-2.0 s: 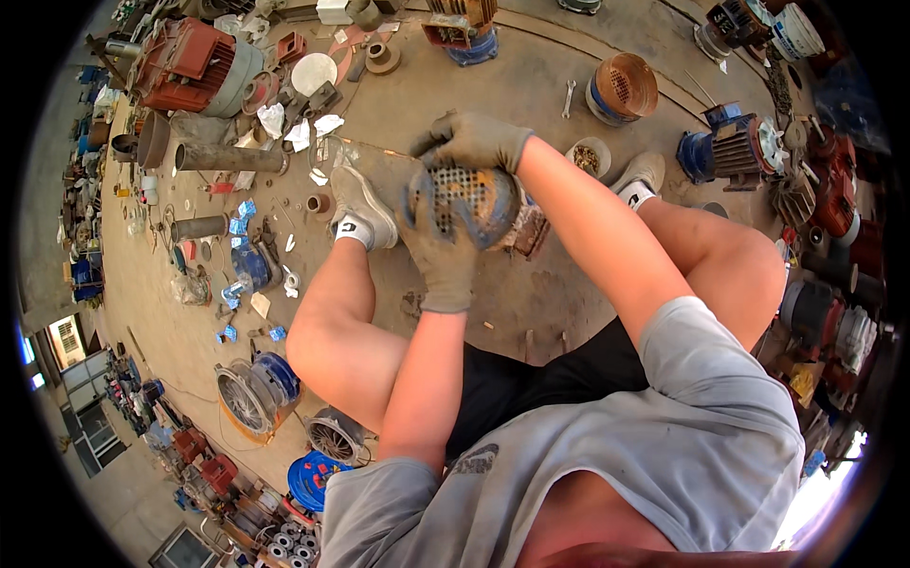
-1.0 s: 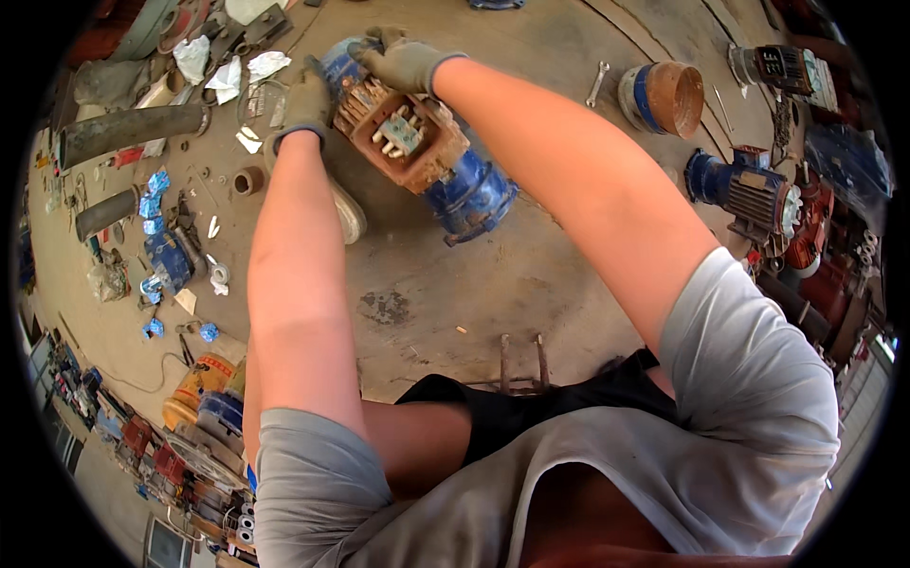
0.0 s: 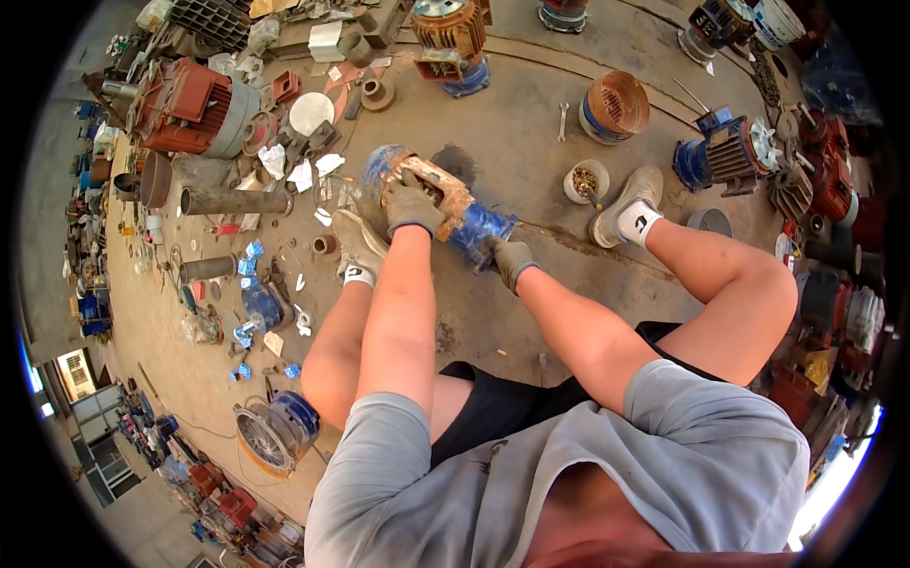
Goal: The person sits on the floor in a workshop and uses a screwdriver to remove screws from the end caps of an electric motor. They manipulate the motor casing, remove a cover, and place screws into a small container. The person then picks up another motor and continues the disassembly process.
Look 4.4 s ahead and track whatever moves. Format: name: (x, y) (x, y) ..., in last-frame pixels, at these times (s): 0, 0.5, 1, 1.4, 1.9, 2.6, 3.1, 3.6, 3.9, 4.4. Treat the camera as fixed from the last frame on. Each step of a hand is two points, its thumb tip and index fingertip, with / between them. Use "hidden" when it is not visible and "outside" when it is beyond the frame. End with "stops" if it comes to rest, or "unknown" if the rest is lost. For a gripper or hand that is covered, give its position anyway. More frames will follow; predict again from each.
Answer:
rusty blue pump motor: (444, 203) (460, 249) (436, 237) (375, 222) (362, 209) (319, 246) (336, 255) (305, 255) (345, 247) (322, 247)
left hand: (446, 213)/(400, 173) (475, 244)/(422, 218) (430, 230)/(381, 218) (337, 240)/(343, 233) (322, 255)/(333, 247) (317, 267)/(324, 257) (288, 204)/(264, 209) (382, 164)/(342, 135) (288, 184)/(263, 182) (260, 238)/(236, 240)
right hand: (488, 241)/(489, 248) (528, 270)/(523, 275) (493, 248)/(492, 257) (324, 280)/(336, 267) (277, 269)/(264, 224) (321, 295)/(288, 260) (626, 217)/(608, 177) (641, 209)/(628, 189) (641, 213)/(627, 195) (634, 210)/(617, 198)

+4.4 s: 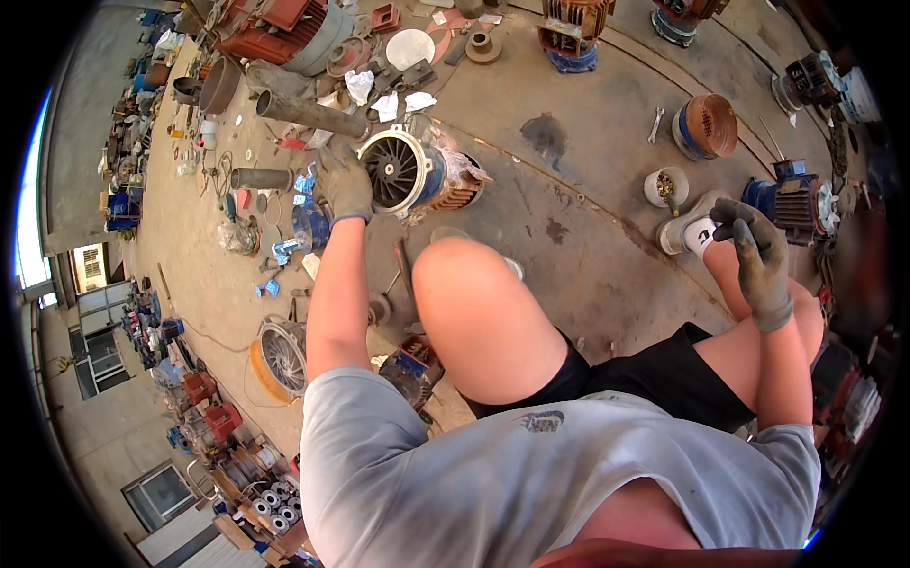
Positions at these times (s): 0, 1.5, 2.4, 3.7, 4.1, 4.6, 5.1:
grey perforated fan cover: hidden (763, 275) (763, 275) (756, 274) (761, 278) hidden (851, 198)
left hand: (350, 147)/(320, 144) (673, 146)/(658, 120) (625, 335)/(610, 337) (665, 207)/(658, 204) (738, 186)/(720, 186) (876, 201)/(864, 199) (867, 189)/(848, 177)
right hand: (738, 224)/(722, 210) (707, 205)/(688, 155) unknown

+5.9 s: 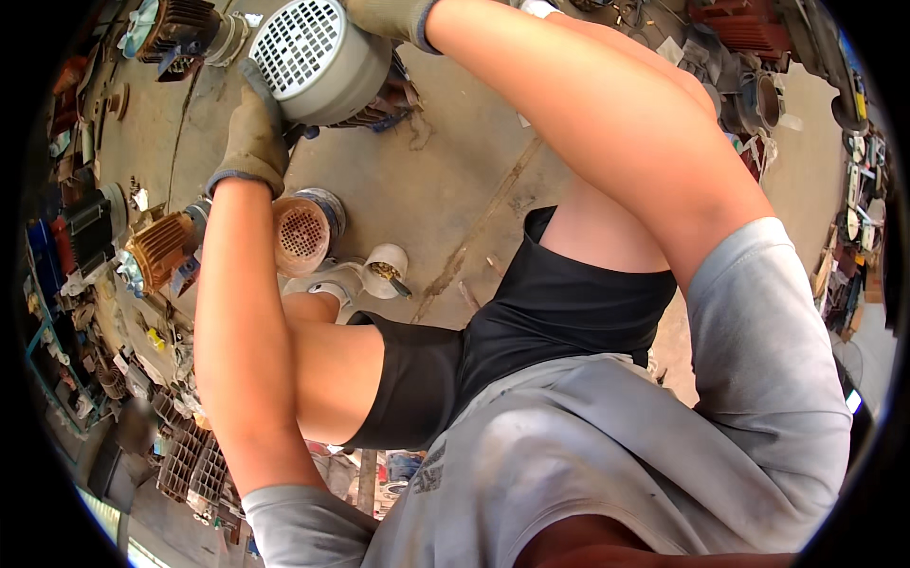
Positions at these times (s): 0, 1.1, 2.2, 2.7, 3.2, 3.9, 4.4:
handful of brass screws: hidden hidden hidden hidden hidden (349, 279) (390, 339)
left hand: (253, 59)/(284, 71) (283, 67)/(310, 88) (126, 420)/(133, 373) (153, 415)/(148, 385) (81, 365)/(112, 331) (208, 290)/(180, 254) (319, 301)/(383, 277)
right hand: (349, 2)/(348, 2) (352, 1)/(349, 0) (405, 274)/(398, 265) (415, 247)/(417, 241) (401, 258)/(404, 255) (332, 268)/(330, 266) (399, 357)/(368, 344)

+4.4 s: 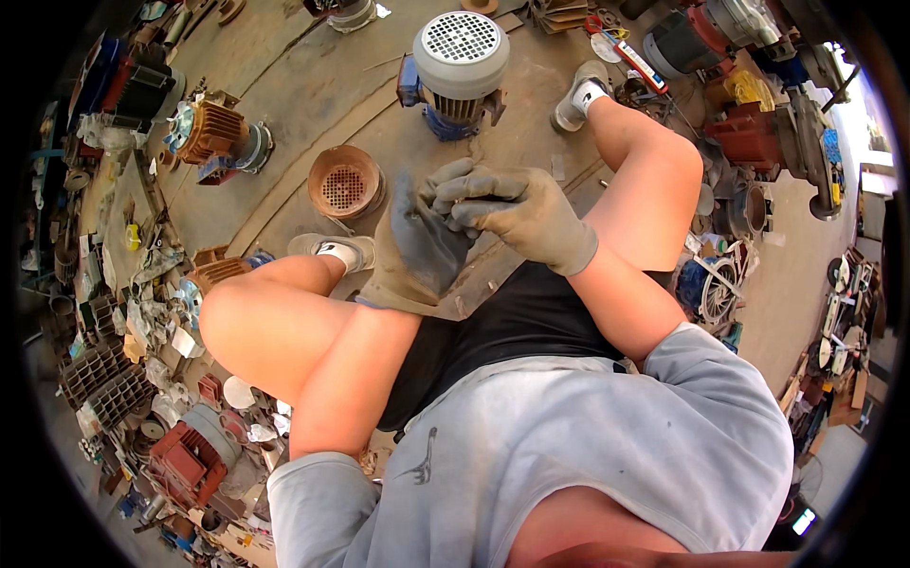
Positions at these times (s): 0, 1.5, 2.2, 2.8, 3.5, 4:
small white screw container: (399, 253) (399, 253) (399, 253) (413, 234) (521, 167) (541, 84)
handful of brass screws: (456, 213) (380, 187) (275, 212) (188, 241) hidden hidden
left hand: (409, 167)/(470, 167) (354, 161)/(389, 141) (189, 203)/(208, 161) (153, 243)/(164, 205) (199, 177)/(217, 137) (273, 121)/(290, 106)
right hand: (465, 220)/(445, 200) (470, 209)/(449, 179) (415, 252)/(423, 230) (437, 242)/(441, 244) (543, 167)/(538, 178) (545, 98)/(536, 101)

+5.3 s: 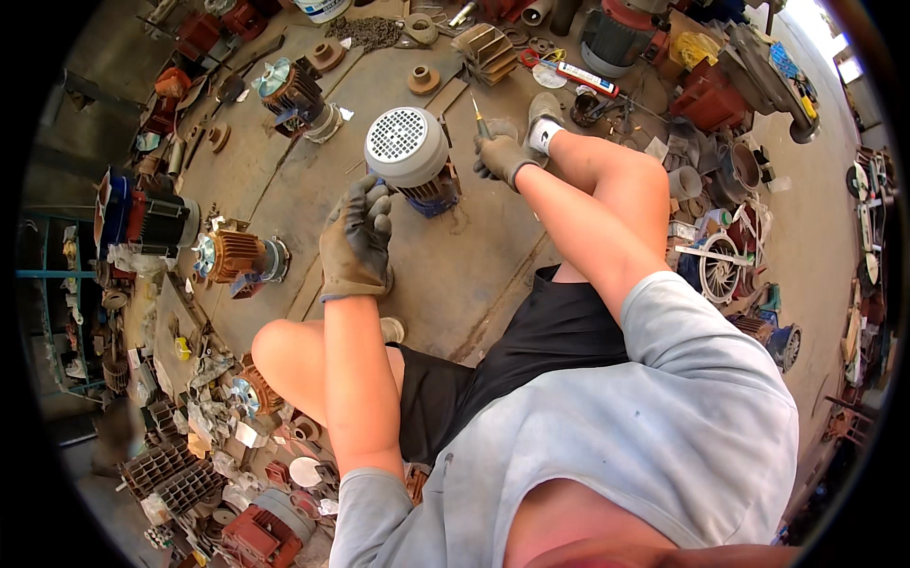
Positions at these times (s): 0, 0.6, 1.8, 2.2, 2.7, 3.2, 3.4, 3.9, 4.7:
yellow and green screwdriver: (482, 126) (508, 123) (467, 141) (486, 147) (467, 156) (467, 185) (469, 186) (485, 195) (472, 202)
left hand: (353, 187)/(369, 179) (392, 162)/(415, 159) (367, 148)/(394, 160) (376, 147)/(403, 156) (386, 135)/(409, 146) (363, 146)/(381, 176) (375, 139)/(386, 174) (377, 135)/(393, 162) (379, 141)/(389, 164)
right hand: (473, 144)/(474, 162) (534, 129)/(487, 135) (489, 217)/(473, 210) (498, 220)/(480, 209) (474, 222)/(463, 202) (480, 228)/(472, 226) (478, 229)/(468, 228) (483, 236)/(473, 238) (466, 230)/(462, 239)

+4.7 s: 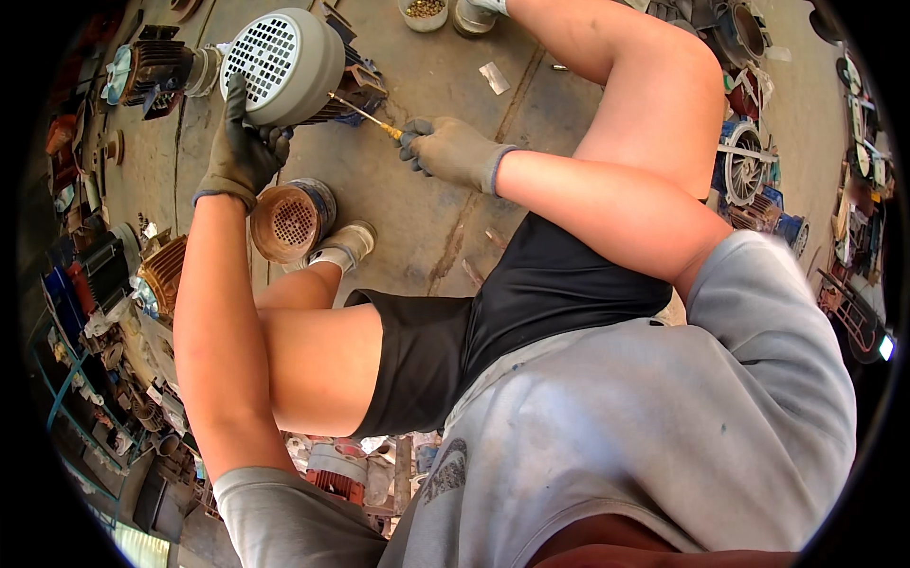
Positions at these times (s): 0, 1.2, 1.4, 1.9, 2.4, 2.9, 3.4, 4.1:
left hand: (242, 76)/(270, 96) (240, 78)/(269, 97) (239, 77)/(268, 99) (242, 75)/(258, 116) (225, 91)/(248, 122) (222, 190)/(245, 185) (260, 243)/(261, 217) (227, 247)/(253, 228)
right hand: (406, 140)/(403, 152) (396, 145)/(397, 155) (391, 155)/(398, 155) (405, 133)/(408, 141) (401, 133)/(393, 146) (409, 121)/(399, 134) (431, 122)/(417, 138) (432, 115)/(415, 139)

